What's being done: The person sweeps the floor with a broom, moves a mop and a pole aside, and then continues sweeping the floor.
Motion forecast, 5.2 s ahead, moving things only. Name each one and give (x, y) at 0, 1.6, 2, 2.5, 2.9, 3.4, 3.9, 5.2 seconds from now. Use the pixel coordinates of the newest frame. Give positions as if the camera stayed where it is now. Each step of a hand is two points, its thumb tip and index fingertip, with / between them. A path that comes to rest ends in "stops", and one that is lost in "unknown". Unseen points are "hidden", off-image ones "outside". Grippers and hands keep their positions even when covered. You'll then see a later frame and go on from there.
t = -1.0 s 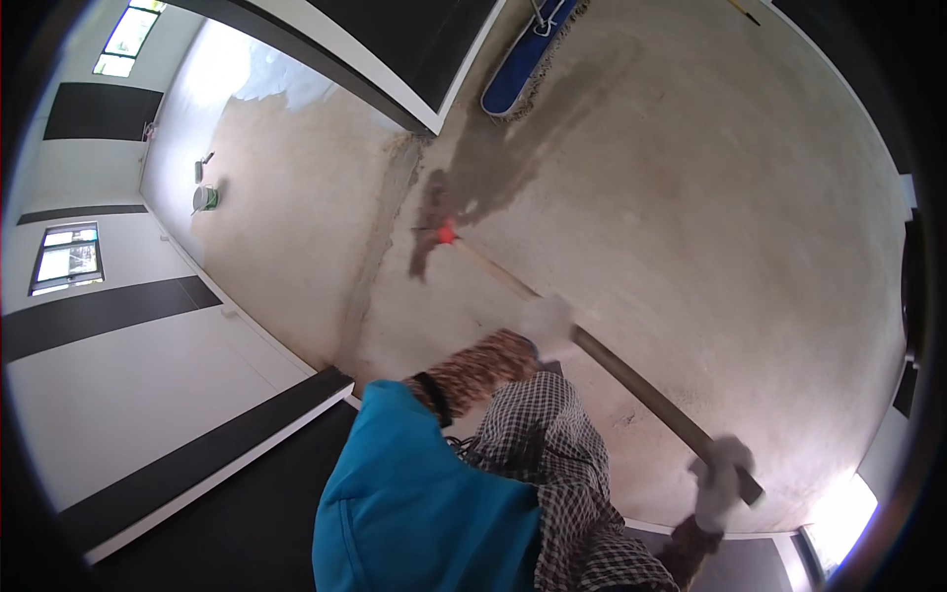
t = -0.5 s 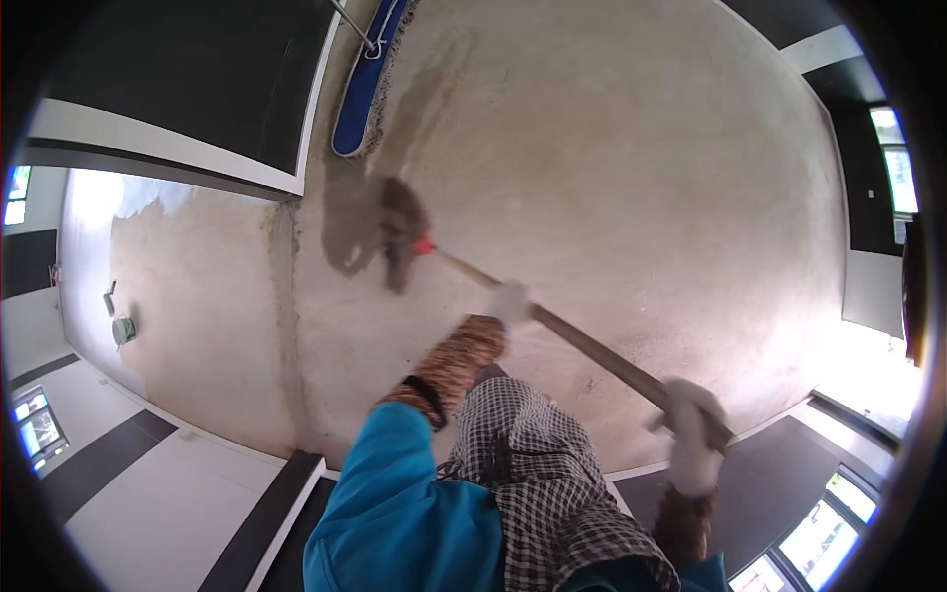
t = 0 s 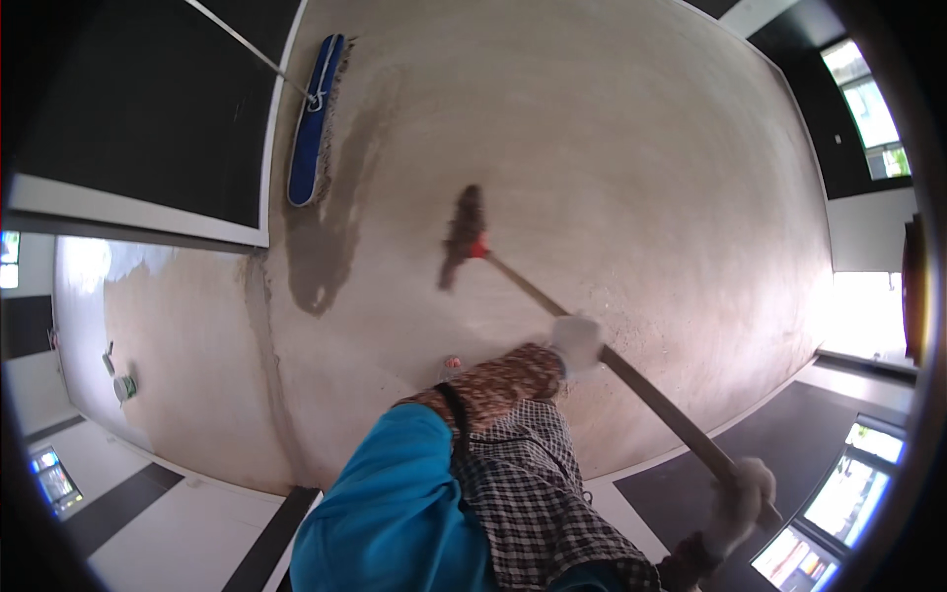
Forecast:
broom with wooden handle and red collar: (577, 329) (647, 227) (594, 193) (605, 213) (689, 281) (538, 365) (657, 450) (642, 525)
left hand: (588, 349)/(586, 346) (650, 273)/(653, 270) (602, 227)/(600, 227) (574, 244)/(570, 236) (663, 315)/(662, 314) (482, 347)/(474, 343) (634, 433)/(633, 432) (635, 533)/(638, 526)
right hand: (745, 475)/(733, 475) (788, 281)/(783, 303) (793, 257)/(780, 274) (732, 251)/(726, 243) (809, 410)/(796, 417) (644, 436)/(645, 423) (667, 579)/(674, 582) outside

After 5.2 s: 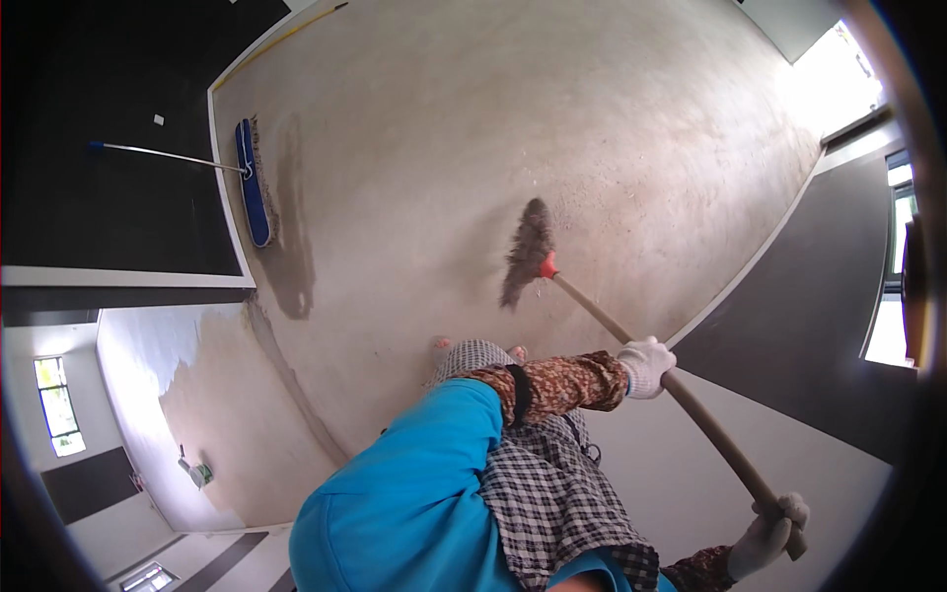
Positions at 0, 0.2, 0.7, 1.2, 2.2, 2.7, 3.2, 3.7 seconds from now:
broom with wooden handle and red collar: (639, 355) (607, 365) (593, 377) (528, 347) hidden hidden hidden hidden
left hand: (657, 380)/(658, 370) (595, 354)/(593, 335) (367, 391)/(363, 395) (363, 383)/(366, 383) (317, 485)/(323, 484) (295, 475)/(303, 475) (232, 481)/(236, 479) (202, 467)/(211, 467)
right hand: (788, 520)/(789, 506) (762, 473)/(758, 465) (737, 454)/(726, 453) (619, 330)/(617, 341) (300, 293)/(308, 292) (231, 306)/(236, 306) (201, 342)/(206, 341) (163, 416)/(167, 408)

